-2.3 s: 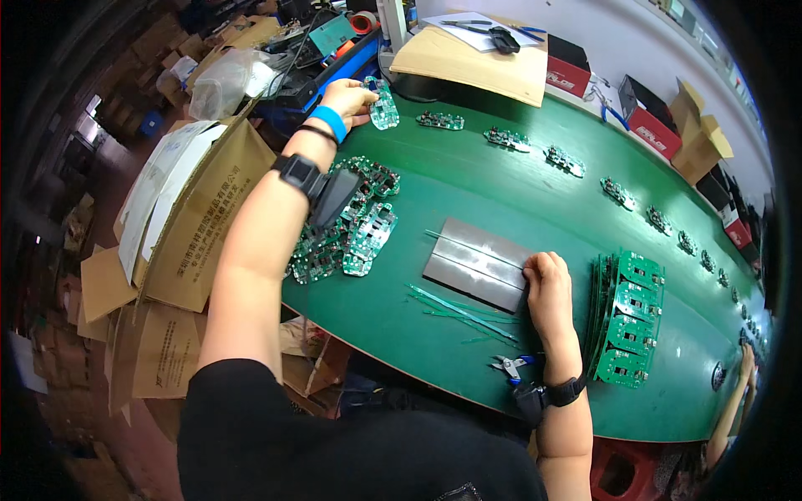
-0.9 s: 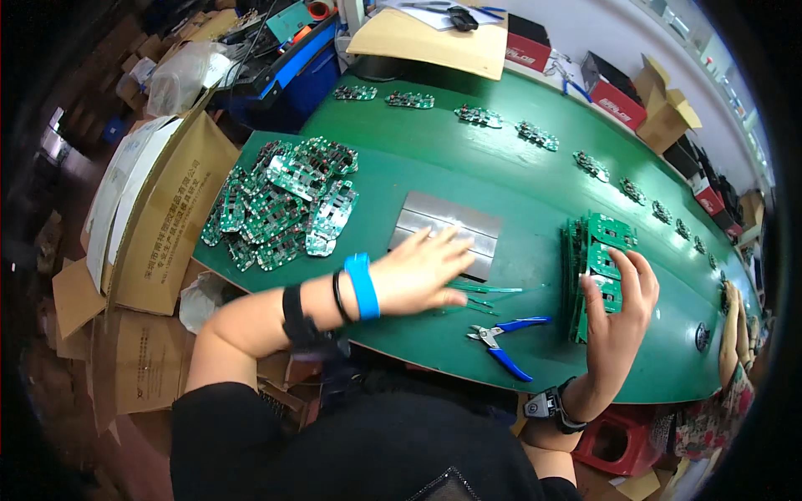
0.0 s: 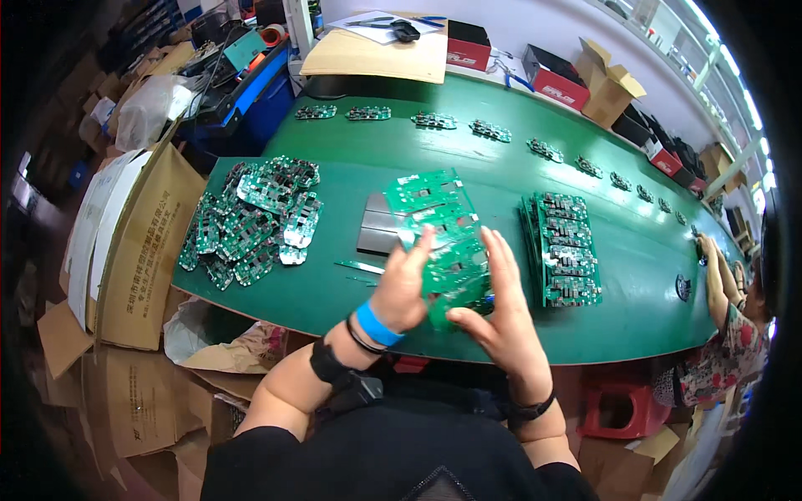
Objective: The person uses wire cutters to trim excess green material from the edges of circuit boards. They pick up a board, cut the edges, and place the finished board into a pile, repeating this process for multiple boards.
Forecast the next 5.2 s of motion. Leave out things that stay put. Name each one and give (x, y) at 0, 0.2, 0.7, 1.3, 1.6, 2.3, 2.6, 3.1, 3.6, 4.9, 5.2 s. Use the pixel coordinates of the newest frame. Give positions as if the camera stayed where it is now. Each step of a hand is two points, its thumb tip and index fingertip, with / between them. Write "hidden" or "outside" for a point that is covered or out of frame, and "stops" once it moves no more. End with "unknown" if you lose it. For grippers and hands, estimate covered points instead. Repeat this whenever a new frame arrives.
blue-handled wire cutters: (483, 308) (483, 308) (469, 313) (411, 250) (417, 253) (429, 238) (427, 264) (442, 256) (402, 269) (423, 260) (400, 284)
green four-board circuit panel: (441, 247) (366, 256) (356, 266) (368, 285) (373, 287) (369, 286) (354, 284) (353, 272) (370, 272) (352, 274) (360, 256)
left hand: (427, 227)/(449, 214) (323, 224)/(372, 215) (306, 234)/(364, 228) (327, 258)/(367, 245) (337, 262)/(367, 241) (324, 255)/(368, 247) (301, 246)/(361, 236) (295, 242)/(360, 231) (319, 243)/(373, 234) (295, 237)/(356, 222) (298, 222)/(359, 215)
right hand: (442, 317)/(487, 232) (477, 351)/(498, 280) (477, 347)/(479, 301) (430, 274)/(428, 224) (439, 277)/(435, 229) (443, 265)/(449, 225) (441, 286)/(442, 248) (455, 284)/(461, 241) (426, 297)/(424, 248) (442, 285)/(447, 242) (431, 314)/(427, 265)

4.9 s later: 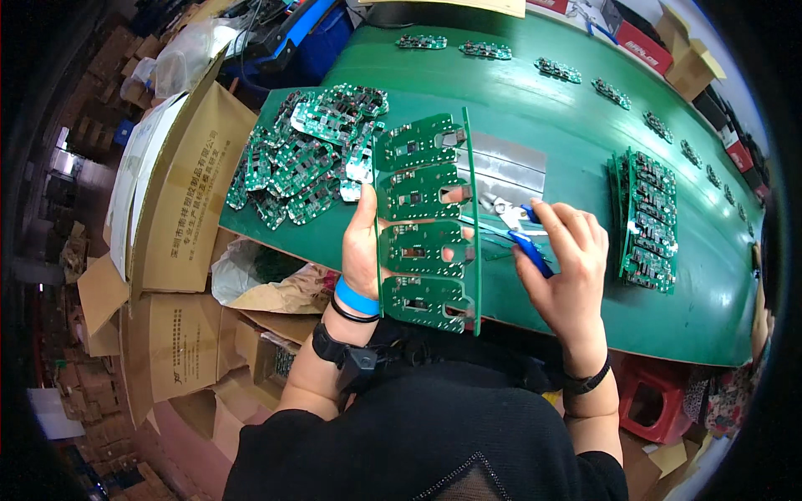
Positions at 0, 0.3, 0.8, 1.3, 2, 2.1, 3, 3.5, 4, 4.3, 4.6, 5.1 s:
blue-handled wire cutters: (519, 225) (493, 251) (483, 248) (487, 242) (532, 219) (533, 222) (473, 266) (522, 231) (516, 244) (536, 278) stops
green four-board circuit panel: (426, 223) (436, 204) (434, 200) (431, 199) (422, 203) (420, 199) (416, 178) (408, 204) (419, 222) (437, 237) (484, 259) (459, 107)
left hand: (362, 178)/(437, 165) (366, 163)/(441, 158) (372, 159)/(442, 150) (365, 157)/(439, 152) (350, 161)/(430, 149) (347, 156)/(428, 145) (349, 132)/(427, 130) (341, 156)/(416, 149) (362, 175)/(435, 164) (384, 175)/(458, 176) (432, 181)/(510, 213) (478, 108)/(491, 65)
right hand: (528, 251)/(542, 203) (512, 283)/(517, 228) (506, 278)/(505, 227) (504, 273)/(507, 223) (533, 250)/(548, 202) (537, 252)/(553, 202) (496, 295)/(492, 239) (529, 255)/(541, 212) (521, 271)/(538, 221) (540, 303)/(555, 260) (531, 268)/(523, 250) (508, 249)/(509, 244)

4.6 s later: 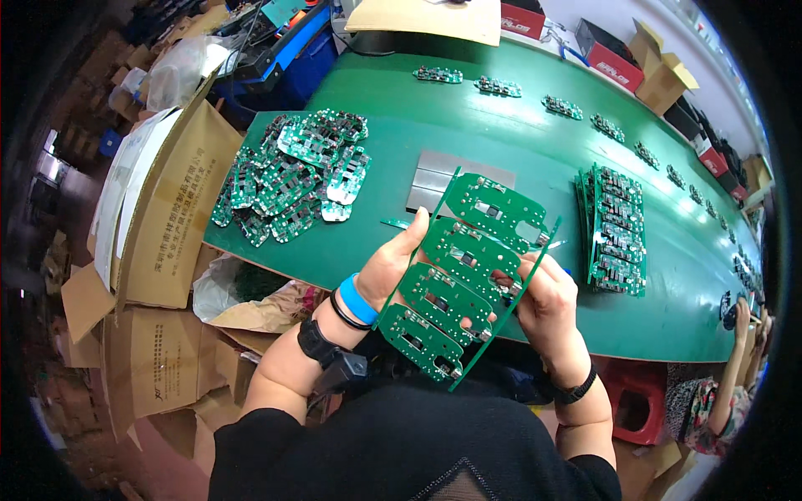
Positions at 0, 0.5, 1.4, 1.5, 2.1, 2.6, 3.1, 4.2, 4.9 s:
green four-board circuit panel: (464, 276) (439, 138) (476, 153) (475, 151) (448, 135) (468, 175) (468, 158) hidden hidden
left hand: (414, 206)/(487, 233) (455, 138)/(468, 98) (503, 136)/(509, 116) (503, 133)/(504, 113) (468, 108)/(476, 97) (496, 145)/(503, 137) (457, 165)/(456, 147) (392, 42)/(382, 49) (323, 46)/(315, 62)
right hand: (508, 282)/(499, 265) (486, 265)/(487, 261) (475, 253)/(483, 256) (481, 257)/(485, 258) (530, 198)/(527, 195) (505, 207)/(491, 188) (497, 160)/(504, 151) (505, 197)/(512, 175) (496, 216)/(500, 201)

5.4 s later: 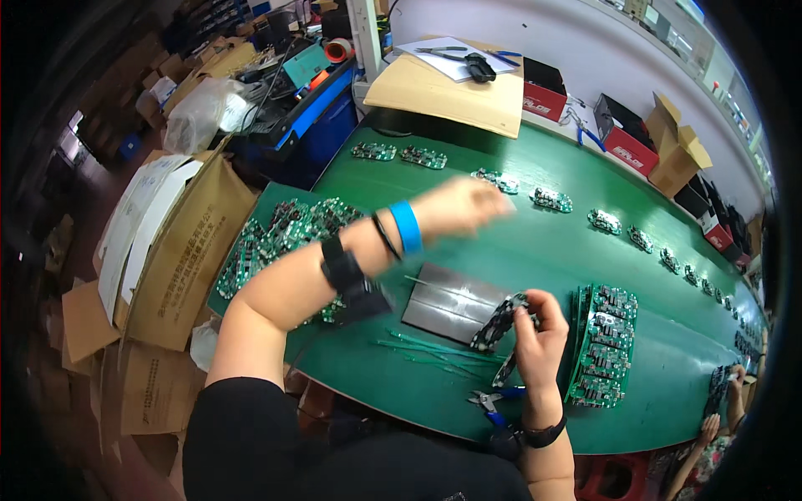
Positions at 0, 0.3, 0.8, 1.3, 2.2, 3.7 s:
blue-handled wire cutters: (493, 402) (493, 402) (493, 402) (493, 402) (493, 402) (549, 393)
green four-board circuit panel: (605, 347) (605, 347) (605, 347) (605, 347) (631, 319) (418, 322)
pair of small green circuit boards: (504, 328) (505, 320) (325, 237) (335, 212) (360, 246) (360, 246)
thin green edge strip: (449, 291) (449, 291) (465, 291) (448, 359) (453, 370) hidden
left hand: (511, 212)/(503, 207) (514, 364)/(523, 295) (342, 264)/(331, 215) (339, 229)/(334, 188) (433, 330)/(434, 313) (377, 297)/(419, 294)
right hand: (516, 310)/(521, 298) (518, 294)/(519, 285) (511, 314)/(516, 297) (507, 346)/(501, 338) (599, 356)/(642, 311) (551, 408)/(551, 378)

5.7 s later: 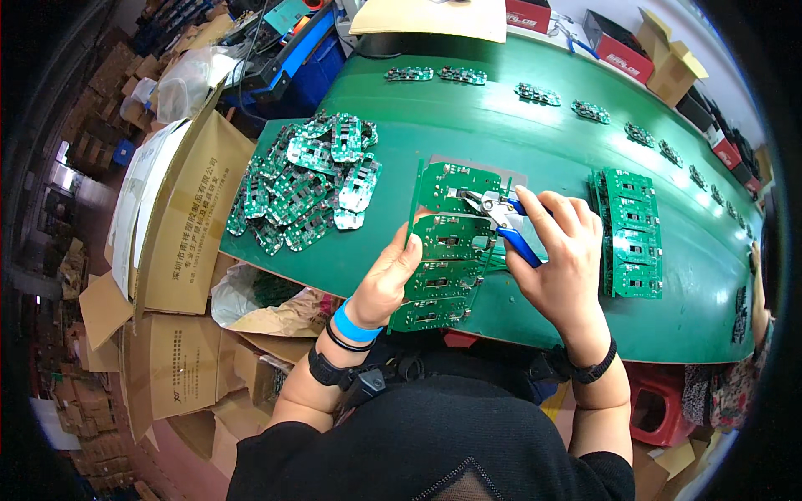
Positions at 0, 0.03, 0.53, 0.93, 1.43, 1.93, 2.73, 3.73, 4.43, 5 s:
blue-handled wire cutters: (504, 217) (503, 217) (503, 215) (502, 215) (499, 213) (503, 238) (482, 234) (510, 222) (525, 220) (471, 249)
green four-board circuit panel: (449, 247) (448, 247) (448, 246) (446, 246) (445, 246) (415, 247) (440, 230) (424, 233) (421, 217) (426, 209)
left hand: (413, 233)/(437, 206) (412, 233)/(436, 206) (415, 235)/(441, 212) (414, 234)/(439, 209) (408, 232)/(431, 208) (363, 212)/(425, 196) (389, 210)/(440, 200) (362, 206)/(425, 200) (356, 196)/(418, 186) (365, 184)/(425, 179)
right hand: (515, 247)/(523, 190) (514, 247)/(522, 189) (522, 244)/(523, 189) (521, 243)/(520, 190) (516, 247)/(518, 195) (513, 263)/(516, 219) (506, 264)/(502, 208) (518, 253)/(525, 202) (530, 248)/(543, 197) (494, 276)/(487, 221)

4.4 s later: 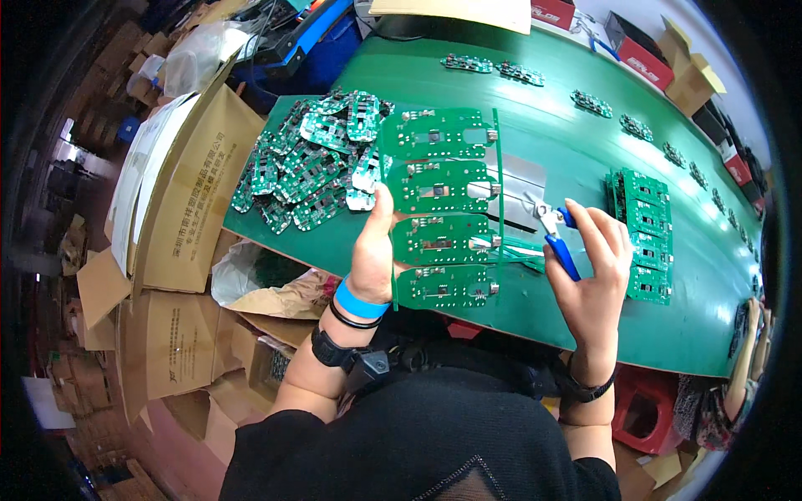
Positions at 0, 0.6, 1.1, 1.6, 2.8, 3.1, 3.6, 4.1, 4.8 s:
blue-handled wire cutters: (554, 225) (494, 250) (493, 248) (494, 245) (486, 268) (484, 267) (482, 265) (522, 233) (538, 279)
green four-board circuit panel: (444, 209) (450, 201) (447, 198) (446, 197) (437, 178) (436, 178) (430, 177) (435, 228) (471, 254)
left hand: (376, 181)/(442, 175) (387, 170)/(451, 168) (389, 166)/(447, 164) (391, 164)/(446, 162) (381, 143)/(441, 145) (383, 142)/(440, 146) (374, 140)/(435, 146) (382, 183)/(448, 181) (423, 193)/(491, 206)
right hand: (554, 253)/(573, 203) (513, 278)/(514, 222) (510, 278)/(512, 220) (511, 273)/(510, 220) (507, 299)/(504, 239) (506, 296)/(501, 238) (506, 295)/(498, 240) (528, 259)/(537, 216) (539, 302)/(554, 256)

